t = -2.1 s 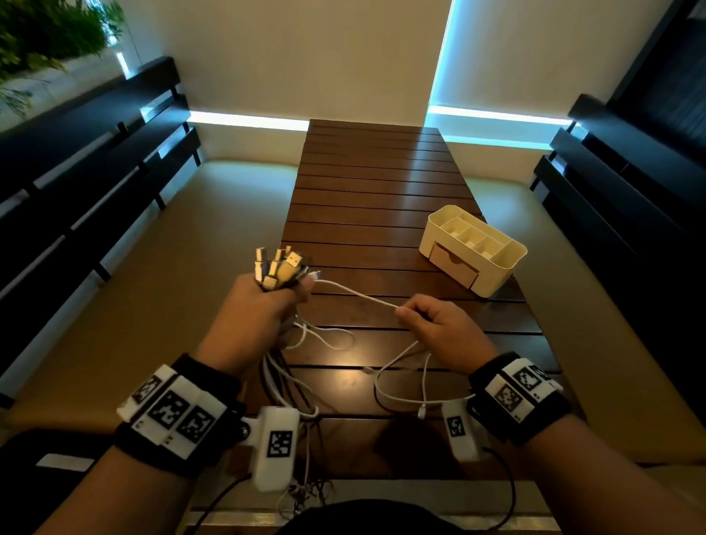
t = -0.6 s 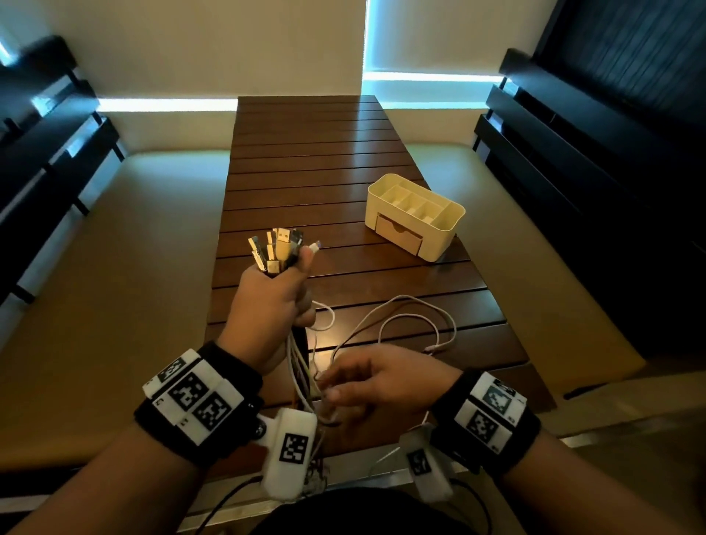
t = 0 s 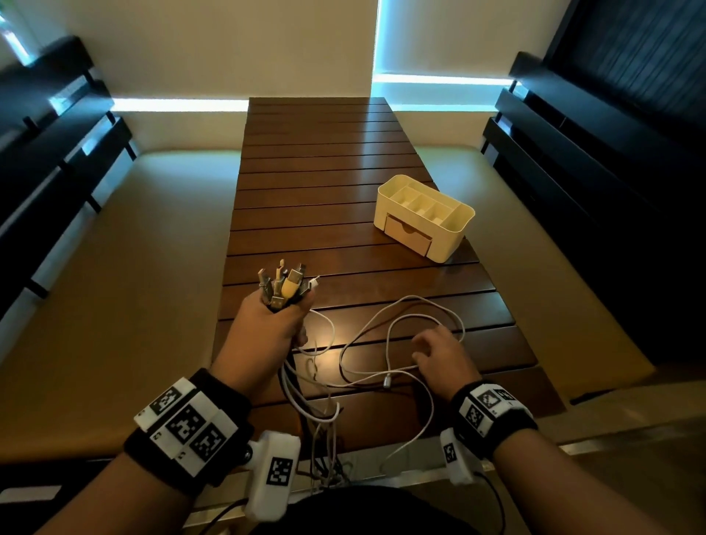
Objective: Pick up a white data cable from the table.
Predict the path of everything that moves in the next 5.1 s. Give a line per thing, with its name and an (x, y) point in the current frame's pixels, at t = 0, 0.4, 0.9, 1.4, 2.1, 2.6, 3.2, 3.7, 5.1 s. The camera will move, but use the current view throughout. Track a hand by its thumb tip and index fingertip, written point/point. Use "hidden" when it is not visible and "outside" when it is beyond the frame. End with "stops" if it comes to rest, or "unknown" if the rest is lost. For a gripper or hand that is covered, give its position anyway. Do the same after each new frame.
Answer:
bundle of assorted cables: (287, 303) (293, 313) (280, 301) (279, 300) (282, 301) (270, 303) (245, 308) (292, 290) (272, 262)
white data cable: (397, 334) (397, 334) (397, 334) (401, 336) (381, 319) (386, 316) (372, 294) (369, 297) (363, 305)
left hand: (311, 288)/(306, 312) (321, 310)/(313, 328) (306, 282)/(306, 291) (305, 282)/(305, 295) (308, 285)/(306, 298) (295, 286)/(297, 295) (273, 289)/(272, 302) (318, 274)/(313, 288) (290, 232)/(292, 260)
right hand: (415, 351)/(412, 343) (408, 364)/(401, 355) (418, 407)/(418, 415) (443, 353)/(445, 351) (433, 332)/(427, 327) (417, 341)/(411, 329) (364, 325)/(369, 328) (380, 283)/(382, 285) (356, 322)/(358, 321)

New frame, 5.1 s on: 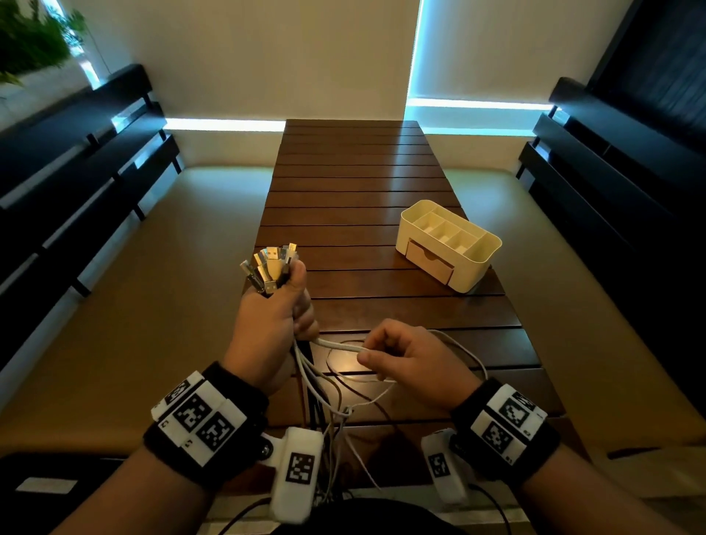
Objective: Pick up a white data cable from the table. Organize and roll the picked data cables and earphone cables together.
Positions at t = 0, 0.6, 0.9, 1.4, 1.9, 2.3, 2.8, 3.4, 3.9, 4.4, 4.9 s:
bundle of assorted cables: (278, 289) (315, 292) (344, 317) (295, 295) (383, 308) (393, 342) (416, 337) (344, 279) (352, 298) (323, 265) (343, 299)
white data cable: (355, 350) (372, 349) (382, 377) (406, 341) (404, 386) (410, 426) (433, 427) (430, 340) (389, 443) hidden hidden
left hand: (298, 261)/(298, 288) (350, 291)/(347, 292) (373, 324)/(380, 325) (316, 292)/(317, 294) (407, 315)/(412, 307) (416, 366)/(411, 366) (436, 360)/(442, 355) (353, 285)/(358, 285) (378, 296)/(383, 298) (350, 251)/(348, 258) (385, 303)/(382, 320)
right hand: (362, 355)/(364, 353) (367, 323)/(370, 325) (379, 325)/(380, 327) (427, 355)/(423, 375) (400, 354)/(397, 369) (420, 350)/(421, 366) (448, 348)/(443, 361) (456, 366)/(444, 389) (420, 348)/(415, 322) (328, 448)/(330, 415) (363, 279)/(348, 230)

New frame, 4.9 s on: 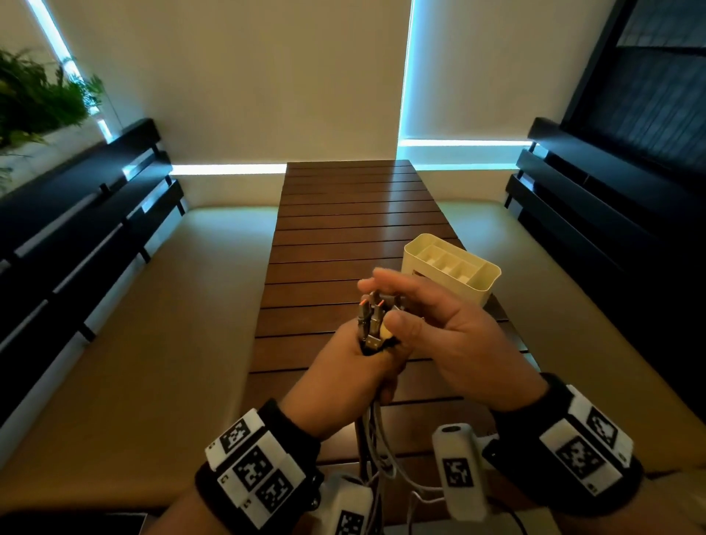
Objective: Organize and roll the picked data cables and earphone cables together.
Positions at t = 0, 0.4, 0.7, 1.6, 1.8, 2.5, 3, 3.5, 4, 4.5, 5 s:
bundle of assorted cables: (375, 333) (370, 331) (378, 334) (366, 318) (363, 316) (356, 315) (358, 321) (361, 324) (356, 303) (323, 322) (308, 335)
left hand: (412, 335)/(412, 351) (412, 360)/(410, 364) (420, 355)/(413, 357) (398, 345)/(383, 320) (399, 340)/(386, 319) (395, 321)/(392, 321) (396, 329)/(395, 332) (397, 334)/(390, 336) (399, 296)/(377, 309) (332, 260)/(325, 287) (300, 259)/(292, 279)
right hand: (395, 315)/(376, 271) (371, 322)/(345, 288) (379, 300)/(347, 301) (364, 335)/(372, 335) (371, 320)/(380, 322) (396, 315)/(387, 297) (386, 309)/(384, 306) (390, 302)/(364, 283) (338, 401)/(332, 378) (343, 396)/(350, 394) (374, 372)/(375, 362)

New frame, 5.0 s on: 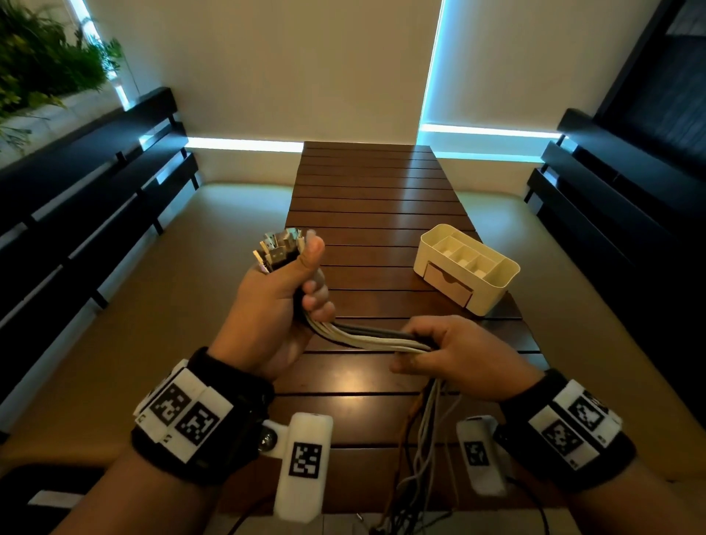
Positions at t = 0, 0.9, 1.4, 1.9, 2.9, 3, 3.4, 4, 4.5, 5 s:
bundle of assorted cables: (325, 322) (388, 270) (364, 227) (350, 255) (334, 262) (351, 267) (332, 270) (360, 283) (369, 283) (332, 267)
left hand: (322, 243)/(313, 264) (421, 270)/(422, 255) (385, 248)/(397, 220) (363, 253)/(357, 237) (360, 269)/(362, 259) (382, 281)/(382, 270) (344, 292)/(357, 277) (378, 274)/(392, 262) (390, 272)/(406, 271) (351, 232)/(359, 237)
right hand: (390, 365)/(392, 354) (386, 249)/(400, 232) (359, 217)/(372, 197) (387, 351)/(394, 349) (420, 329)/(433, 186) (372, 324)/(384, 201) (405, 258)/(393, 272) (391, 273)/(378, 307) (380, 280)/(364, 307) (355, 360)/(369, 358)

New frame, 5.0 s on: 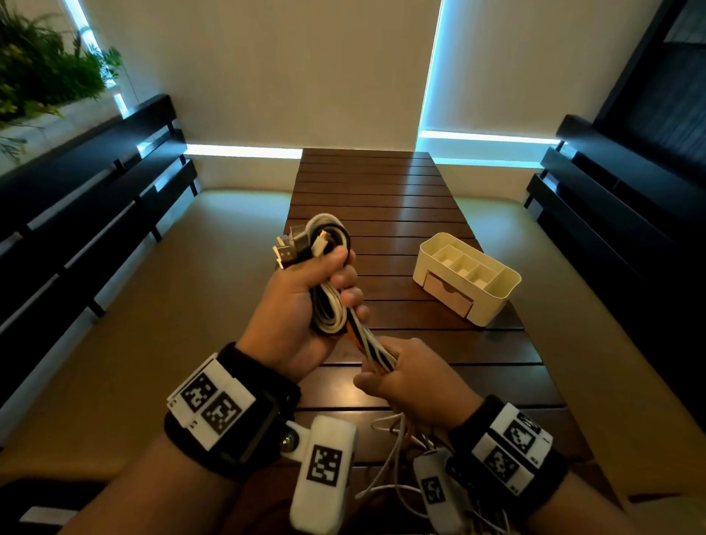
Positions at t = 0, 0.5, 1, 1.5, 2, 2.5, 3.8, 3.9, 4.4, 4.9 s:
bundle of assorted cables: (325, 285) (321, 295) (277, 266) (325, 329) (352, 344) (337, 298) (352, 314) (352, 315) (360, 306) (355, 309)
left hand: (344, 250)/(353, 255) (344, 264)/(343, 266) (296, 235)/(306, 234) (345, 315)/(346, 302) (379, 347)/(390, 322) (356, 291)/(358, 262) (365, 318)/(367, 299) (365, 320)/(364, 305) (368, 311)/(368, 290) (366, 310)/(371, 298)
right hand: (350, 380)/(364, 378) (378, 402)/(368, 312) (375, 368)/(378, 366) (395, 304)/(389, 315) (372, 299)/(373, 303) (379, 315)/(374, 313) (390, 283)/(373, 306) (384, 285)/(360, 300) (407, 275)/(375, 281) (401, 287)/(384, 288)

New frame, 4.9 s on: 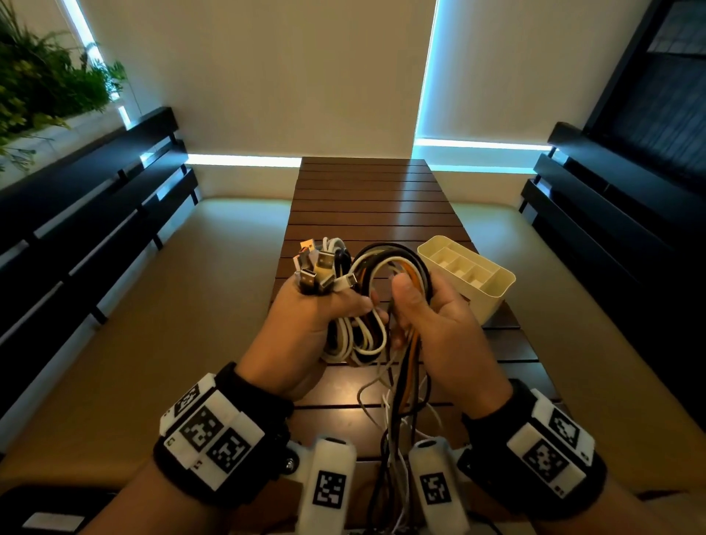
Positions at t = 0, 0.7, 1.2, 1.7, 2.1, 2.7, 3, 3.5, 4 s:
bundle of assorted cables: (357, 300) (363, 324) (350, 327) (292, 212) (297, 255) (314, 269) (356, 313) (387, 310) (381, 298)
left hand: (368, 300)/(372, 291) (390, 344)/(408, 315) (387, 332)/(392, 311) (305, 198)/(303, 200) (311, 243)/(299, 251) (339, 269)/(326, 272) (369, 322)/(371, 315) (404, 312)/(405, 295) (401, 312)/(412, 296)
right hand: (400, 278)/(384, 281) (401, 282)/(408, 264) (374, 333)/(351, 265) (399, 196)/(410, 198) (396, 329)/(406, 314) (364, 309)/(374, 299) (404, 262)/(393, 294) (426, 270)/(399, 297) (392, 278)/(368, 298)

